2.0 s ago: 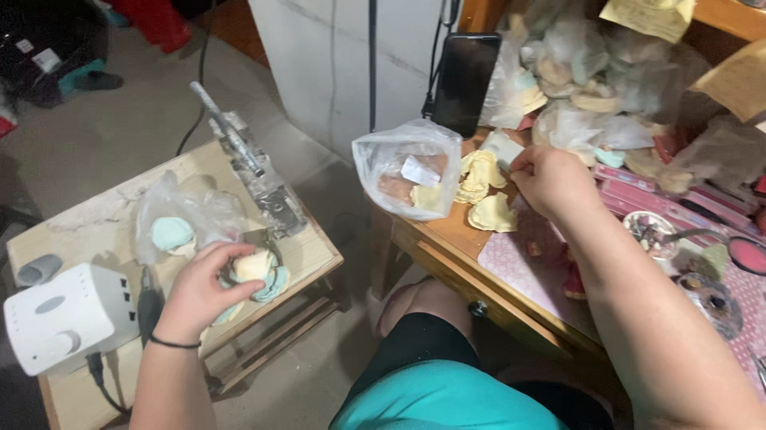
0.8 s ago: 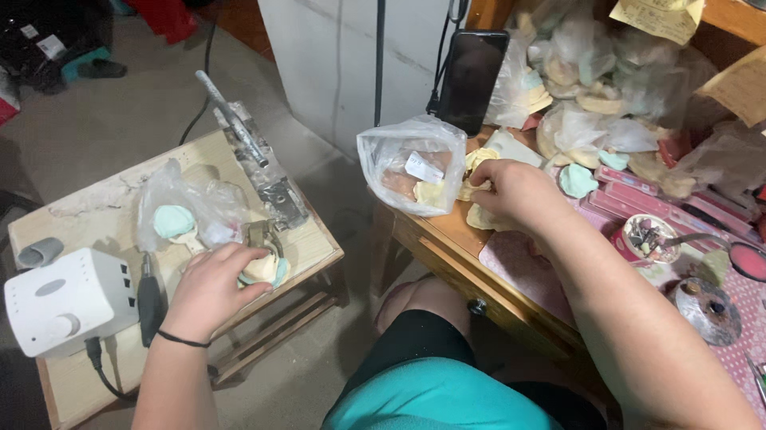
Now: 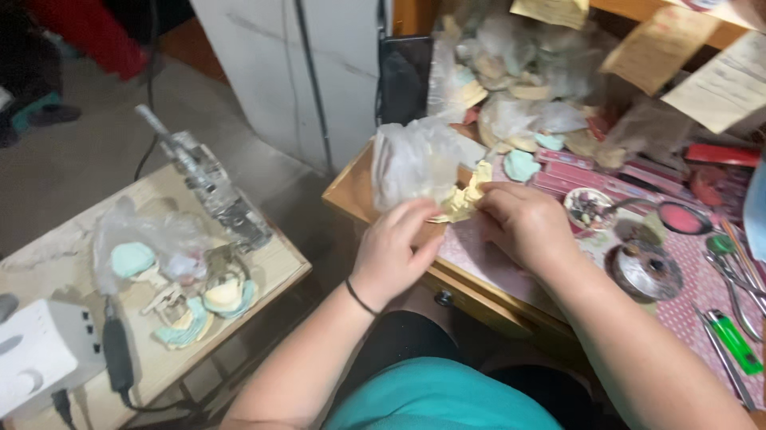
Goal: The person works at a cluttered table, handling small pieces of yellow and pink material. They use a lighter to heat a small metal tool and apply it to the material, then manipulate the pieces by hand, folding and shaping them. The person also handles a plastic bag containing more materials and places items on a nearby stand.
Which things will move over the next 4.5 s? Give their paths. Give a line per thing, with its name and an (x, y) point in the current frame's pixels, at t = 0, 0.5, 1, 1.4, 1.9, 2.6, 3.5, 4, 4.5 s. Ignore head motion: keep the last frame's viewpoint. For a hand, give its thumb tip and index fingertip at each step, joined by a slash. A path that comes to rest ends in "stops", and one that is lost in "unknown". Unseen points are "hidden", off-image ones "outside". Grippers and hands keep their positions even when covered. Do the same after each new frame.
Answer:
large yellow dental cast piece: (462, 203) (508, 225) (504, 234) (506, 229) (514, 232) (523, 254) (515, 254) stops
small yellow dental cast fragment: (482, 173) (531, 198) (531, 218) (536, 225) (543, 234) (552, 227) (542, 231) (540, 234) (541, 237)
left hand: (443, 244)/(441, 217) (497, 245)/(487, 207) (501, 225)/(509, 210) (519, 234)/(519, 218) (523, 253)/(529, 211) (517, 249)/(530, 222) (520, 244)/(530, 220) (519, 241)/(529, 223) (521, 244)/(530, 227)
right hand: (480, 220)/(482, 210) (517, 246)/(519, 241) (556, 230)/(558, 215) (528, 244)/(527, 218) (532, 248)/(549, 237) (550, 231)/(552, 208) (532, 249)/(541, 223) (535, 253)/(541, 226) (537, 256)/(542, 230)

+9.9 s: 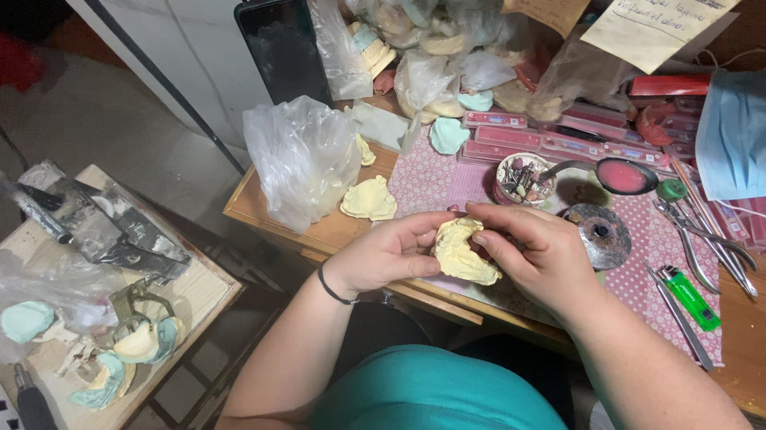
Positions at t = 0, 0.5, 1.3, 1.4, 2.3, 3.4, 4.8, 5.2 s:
large yellow dental cast piece: (461, 253) (461, 251) (286, 327) (250, 349) (160, 364) (119, 374) (101, 384) (85, 395)
small yellow dental cast fragment: (473, 226) (464, 226) hidden hidden (129, 350) (86, 364) (29, 351) (6, 362)
white articulator with teal and yellow casts: (75, 355) (75, 355) (75, 355) (75, 355) (75, 355) (50, 379) (20, 381) (4, 386)
left hand: (441, 266)/(461, 216) (450, 277)/(460, 205) (285, 369)/(245, 291) (253, 385)/(208, 315) outside (115, 412)/(50, 420) (120, 399)/(47, 407) (115, 400)/(46, 406)
right hand: (474, 235)/(472, 208) (476, 237)/(466, 215) (275, 314)/(253, 297) (234, 340)/(210, 325) (130, 360)/(109, 354) (85, 369)/(61, 367) (54, 357)/(13, 377) (34, 360)/outside

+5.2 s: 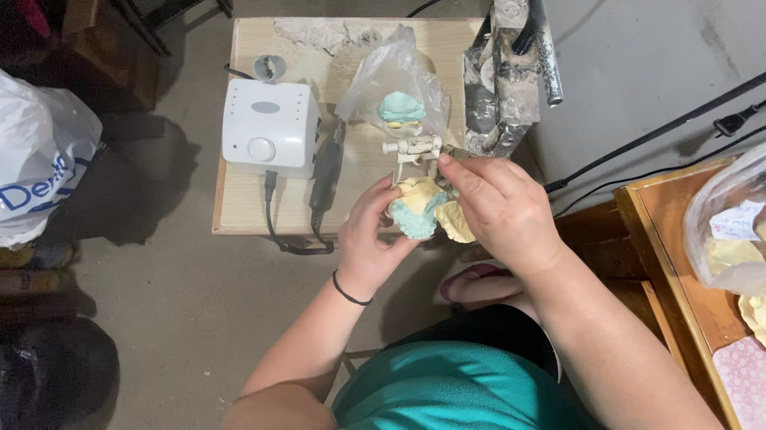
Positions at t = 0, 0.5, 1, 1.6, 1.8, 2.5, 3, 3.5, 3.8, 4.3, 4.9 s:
large yellow dental cast piece: (455, 222) (492, 242) outside outside outside stops
small yellow dental cast fragment: (452, 152) hidden hidden hidden outside outside outside outside outside outside hidden
white articulator with teal and yellow casts: (412, 158) (382, 160) (459, 190) hidden hidden hidden hidden hidden hidden hidden hidden
left hand: (427, 230)/(398, 190) (398, 221)/(367, 179) (532, 271)/(528, 208) outside outside outside outside outside outside outside outside
right hand: (469, 171)/(440, 157) (517, 196)/(496, 182) outside outside outside outside outside outside outside outside outside

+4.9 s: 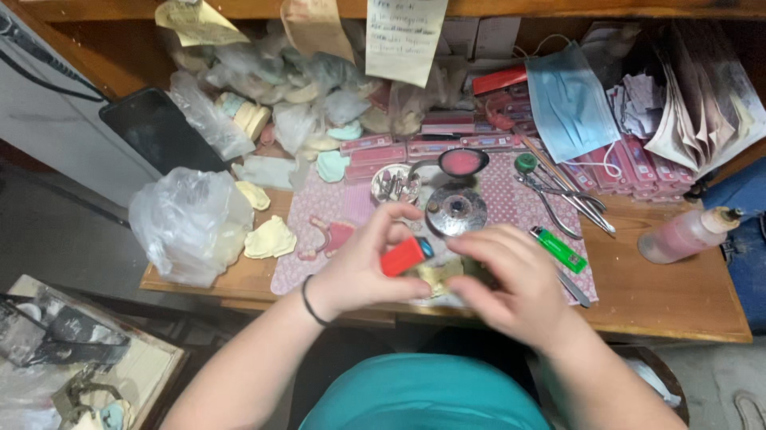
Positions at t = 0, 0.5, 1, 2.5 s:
small red container with blue end: (406, 256) (427, 274) (426, 270) (417, 275)
left hand: (424, 284)/(414, 208) (424, 289)/(439, 253) (423, 279)/(426, 256) (423, 276)/(418, 259)
right hand: (457, 265)/(457, 259) (440, 283)/(447, 249) (435, 279)/(444, 256) (434, 293)/(431, 284)

